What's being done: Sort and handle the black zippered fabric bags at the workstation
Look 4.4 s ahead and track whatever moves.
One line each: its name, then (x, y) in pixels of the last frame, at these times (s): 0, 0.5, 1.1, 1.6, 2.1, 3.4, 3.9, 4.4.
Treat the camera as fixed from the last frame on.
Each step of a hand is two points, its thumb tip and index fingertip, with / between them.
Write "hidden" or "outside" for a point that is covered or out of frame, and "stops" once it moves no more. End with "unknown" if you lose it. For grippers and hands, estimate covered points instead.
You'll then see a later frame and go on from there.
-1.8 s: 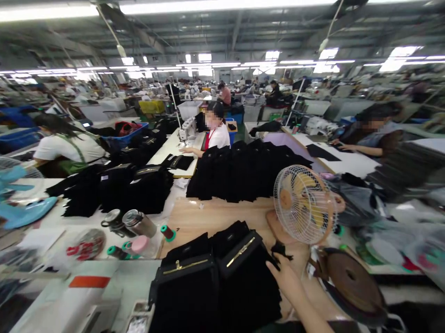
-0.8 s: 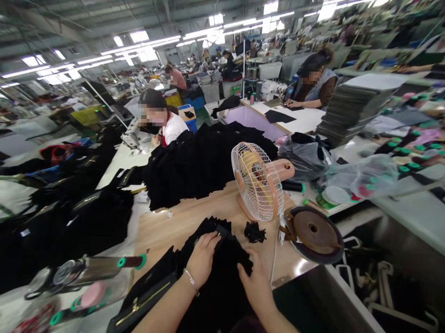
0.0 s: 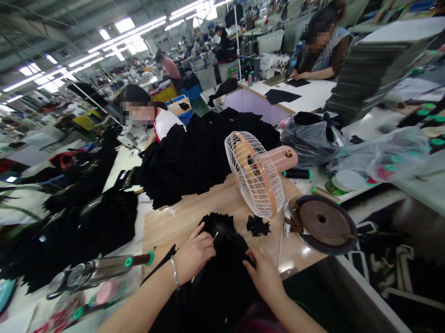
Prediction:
stack of black zippered fabric bags: (220, 266) (220, 259) (218, 260) (219, 262) (221, 262) (218, 262) (216, 261) (211, 267)
left hand: (206, 253)/(215, 259) (232, 294)/(229, 270) (234, 286)/(232, 274) (213, 267)/(212, 254) (212, 270)/(209, 260) (210, 273)/(209, 268) (210, 282)/(194, 259) (200, 276)/(202, 267)
right hand: (250, 260)/(247, 255) (246, 261)/(246, 254) (240, 264)/(237, 257) (246, 267)/(239, 260) (247, 262)/(247, 258) (245, 274)/(244, 272) (228, 268)/(230, 273) (214, 274)/(215, 273)

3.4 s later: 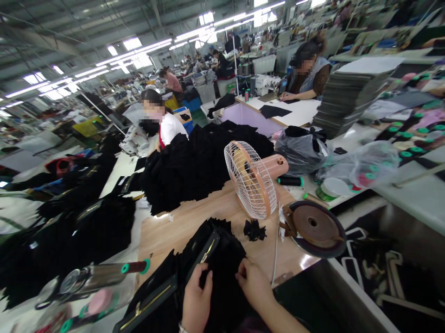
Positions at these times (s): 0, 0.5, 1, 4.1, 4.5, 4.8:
stack of black zippered fabric bags: (217, 263) (215, 261) (210, 265) hidden (207, 270) (209, 272)
left hand: (210, 271)/(209, 268) (209, 280)/(194, 260) (201, 273)/(201, 267) unknown
right hand: (243, 275)/(242, 273) (226, 268)/(228, 273) (214, 269)/(214, 271) unknown

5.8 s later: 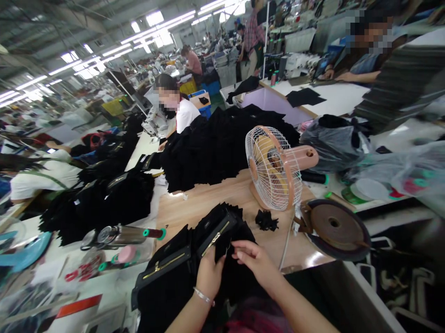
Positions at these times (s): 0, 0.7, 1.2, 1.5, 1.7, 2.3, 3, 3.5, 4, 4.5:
stack of black zippered fabric bags: (222, 248) (232, 252) (237, 243) (236, 240) (235, 237) (232, 239) (232, 237) (227, 234) (225, 230) (226, 230)
left hand: (225, 256)/(222, 243) (224, 252)/(239, 242) (225, 253)/(251, 236) (230, 241)/(237, 244) (230, 229)/(232, 236) (232, 240)/(233, 241) (229, 237)/(228, 239) (220, 232)/(235, 218) (216, 223)/(223, 222) (215, 223)/(226, 218)
right hand: (243, 251)/(237, 244) (257, 251)/(252, 248) (249, 256)/(245, 254) (240, 252)/(238, 254) (252, 246)/(249, 242) (242, 248)/(240, 247) (240, 226)/(238, 222) (240, 235)/(233, 224) (239, 227)/(233, 224) (240, 226)/(236, 219)

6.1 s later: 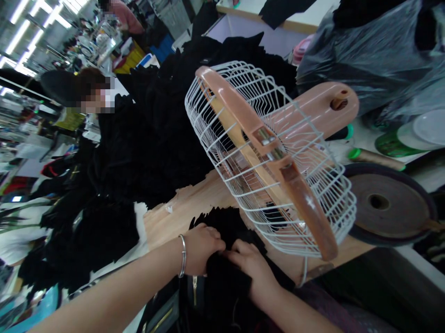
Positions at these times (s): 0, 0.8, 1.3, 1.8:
stack of black zippered fabric bags: (218, 274) (225, 276) stops
right hand: (232, 264)/(220, 262) (249, 256)/(242, 248) (248, 257)/(234, 247) (250, 261)/(240, 252)

